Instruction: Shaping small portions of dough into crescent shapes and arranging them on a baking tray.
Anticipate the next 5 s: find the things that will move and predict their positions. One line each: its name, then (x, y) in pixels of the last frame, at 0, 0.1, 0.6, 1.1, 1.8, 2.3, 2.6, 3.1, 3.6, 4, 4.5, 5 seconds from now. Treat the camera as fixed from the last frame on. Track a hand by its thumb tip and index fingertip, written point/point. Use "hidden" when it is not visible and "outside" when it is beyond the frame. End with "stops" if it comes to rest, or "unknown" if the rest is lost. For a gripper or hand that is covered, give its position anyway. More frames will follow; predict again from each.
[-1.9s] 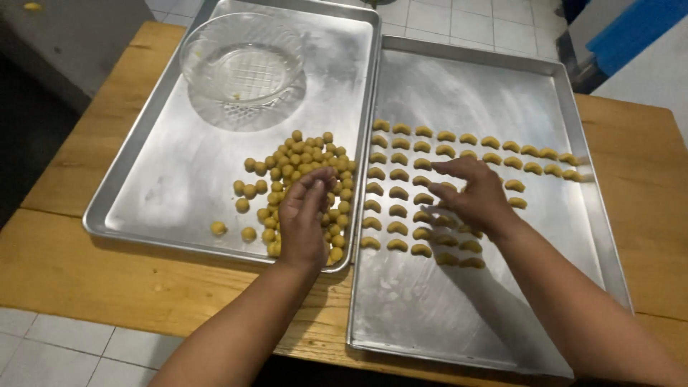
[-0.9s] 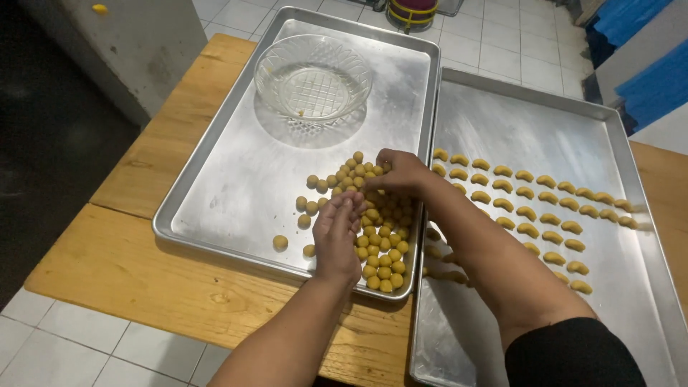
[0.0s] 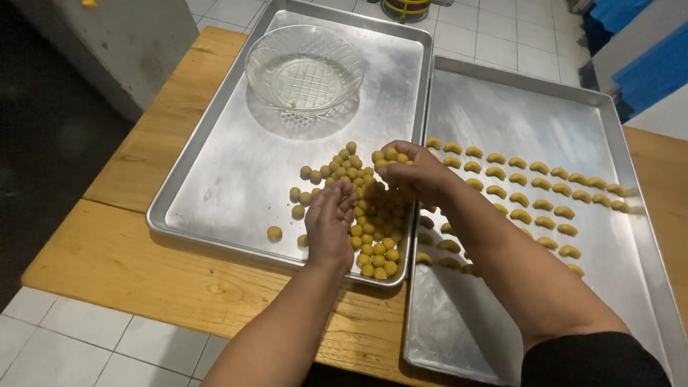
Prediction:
handful of yellow dough balls: (390, 159) (398, 166) (505, 306) (496, 330) stops
small yellow dough piece: hidden hidden hidden (546, 320) (563, 272) hidden hidden hidden hidden hidden hidden (527, 277)
left hand: (337, 188)/(341, 181) (338, 188)/(343, 179) (460, 242)/(469, 237) (512, 235)/(515, 233) (484, 202)/(545, 224) (508, 210)/(583, 223) (497, 207)/(563, 215) (517, 252)/(584, 227) (508, 217)/(581, 239) (502, 223)/(565, 231) (537, 222)/(578, 205) (472, 222)/(527, 227)
right hand: (380, 178)/(382, 163) (391, 184)/(388, 169) (502, 323)/(485, 303) (530, 339)/(513, 315) (527, 285)/(522, 251) (541, 256)/(581, 196) (504, 277)/(553, 210) (525, 263)/(586, 204) (490, 337)/(551, 238) (494, 330)/(549, 241) (516, 252)/(579, 207) (573, 271)/(585, 204)

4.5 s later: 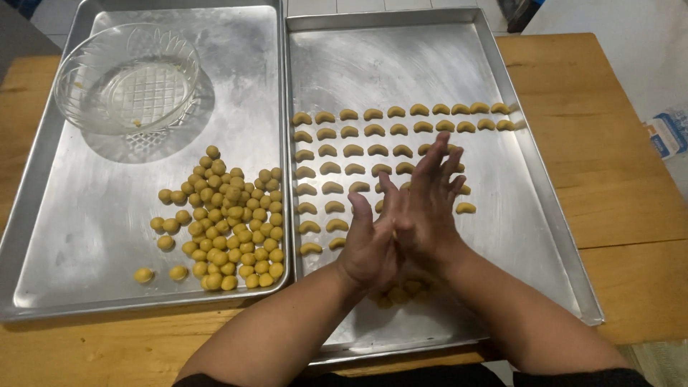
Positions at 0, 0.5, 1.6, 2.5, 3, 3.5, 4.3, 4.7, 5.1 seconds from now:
small yellow dough piece: hidden (394, 239) (451, 221) (470, 153) stops
left hand: (353, 190)/(420, 150) (341, 195)/(405, 180) (411, 191)/(408, 177) (400, 189)/(392, 167) (400, 177)/(425, 170) (394, 171)/(431, 168) (365, 165)/(454, 155) (374, 174)/(457, 165) (364, 193)/(434, 180)
right hand: (377, 216)/(431, 149) (412, 227)/(431, 144) (441, 226)/(440, 214) (468, 157)/(475, 142) (433, 311)/(431, 282) (445, 281)/(432, 262) (403, 225)/(434, 148) (405, 242)/(447, 151) (400, 243)/(445, 152)

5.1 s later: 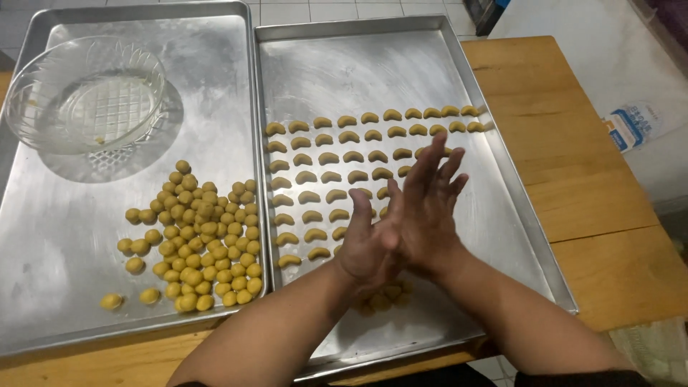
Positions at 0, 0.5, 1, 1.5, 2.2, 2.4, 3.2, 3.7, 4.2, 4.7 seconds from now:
small yellow dough piece: hidden hidden hidden hidden hidden (391, 245) (401, 236) (458, 180) (463, 146) (463, 146)
left hand: (340, 199)/(409, 184) (343, 196)/(406, 184) (342, 193)/(403, 181) (346, 199)/(414, 177) (346, 196)/(414, 174) (336, 201)/(403, 184) (369, 200)/(383, 174) (373, 199)/(365, 169) (379, 198)/(367, 171) (371, 195)/(364, 171)
right hand: (377, 248)/(417, 155) (356, 277)/(396, 189) (367, 301)/(395, 196) (374, 212)/(435, 149) (376, 274)/(411, 176) (412, 249)/(428, 155) (396, 240)/(394, 227) (454, 189)/(458, 179) (461, 149)/(464, 147) (463, 151)/(472, 135)

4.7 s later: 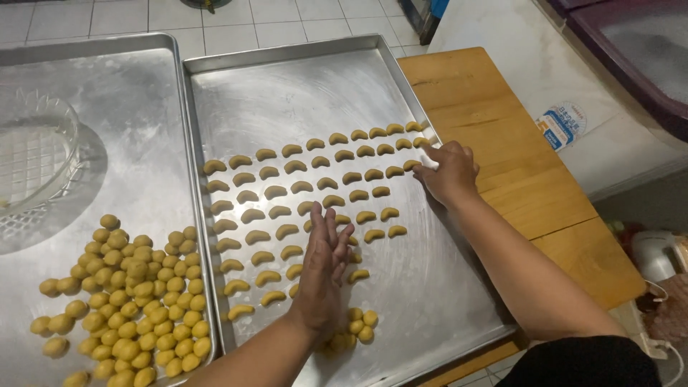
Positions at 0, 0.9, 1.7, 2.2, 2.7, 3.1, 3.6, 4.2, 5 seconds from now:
left hand: (318, 237)/(314, 205) (339, 236)/(361, 211) (288, 239)/(346, 219) (296, 246)/(363, 212) (298, 250)/(362, 214) (290, 235)/(367, 222) (289, 233)/(364, 221) (279, 243)/(362, 210) (293, 247)/(362, 217)
right hand: (415, 168)/(422, 150) (382, 331)/(379, 317) (323, 316)/(337, 209) (340, 299)/(371, 194) (317, 336)/(348, 229) (319, 347)/(341, 227) (311, 379)/(324, 258) (337, 287)/(373, 188) (332, 291)/(368, 196)

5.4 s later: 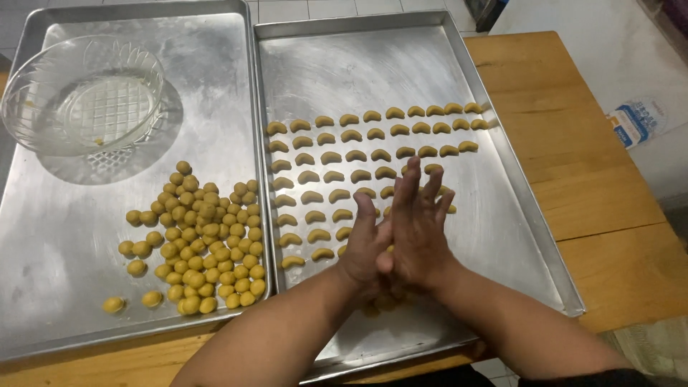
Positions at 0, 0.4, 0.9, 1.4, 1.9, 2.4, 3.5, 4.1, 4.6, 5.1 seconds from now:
small yellow dough piece: hidden (389, 235) (393, 243) (399, 232) (484, 143) (479, 144) hidden hidden hidden (487, 143)
left hand: (352, 190)/(428, 176) (330, 193)/(394, 173) (368, 188)/(384, 166) (384, 200)/(369, 177) (380, 188)/(374, 173) (378, 186)/(379, 177) (391, 198)/(386, 182) (394, 198)/(389, 183) (393, 196)/(389, 181) (387, 188)/(393, 172)
right hand: (381, 278)/(408, 176) (395, 234)/(404, 203) (395, 245)/(389, 231) (404, 230)/(398, 220) (486, 141)/(488, 135) (482, 143)/(484, 139) (463, 151)/(464, 142) (448, 157)/(449, 148) (446, 155)/(452, 142) (459, 202)/(463, 179)

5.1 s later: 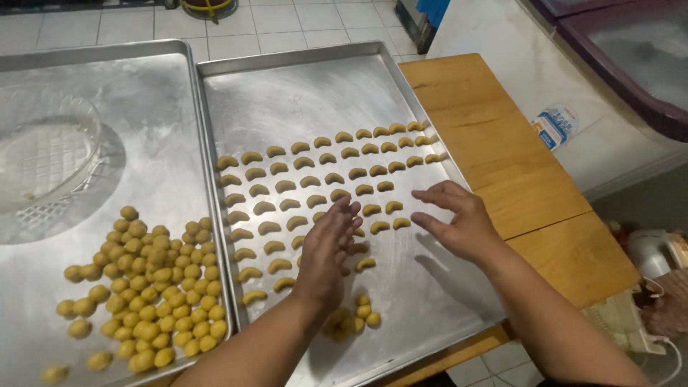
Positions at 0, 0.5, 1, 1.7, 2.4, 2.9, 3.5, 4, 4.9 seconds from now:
small yellow dough piece: (362, 300) (360, 297) (359, 299) hidden hidden hidden hidden hidden (350, 284)
left hand: (340, 214)/(346, 196) (346, 217)/(355, 201) (355, 221)/(378, 212) (289, 212)/(378, 198) (289, 226)/(357, 209) (297, 228)/(355, 205) (301, 241)/(362, 206) (305, 236)/(364, 202) (308, 247)/(361, 202)
right hand: (413, 218)/(413, 195) (367, 306)/(365, 300) (358, 312)/(357, 292) (337, 283)/(351, 191) (324, 339)/(346, 221) (351, 286)/(379, 184) (340, 336)/(359, 216) (333, 338)/(345, 218) (344, 314)/(369, 203)

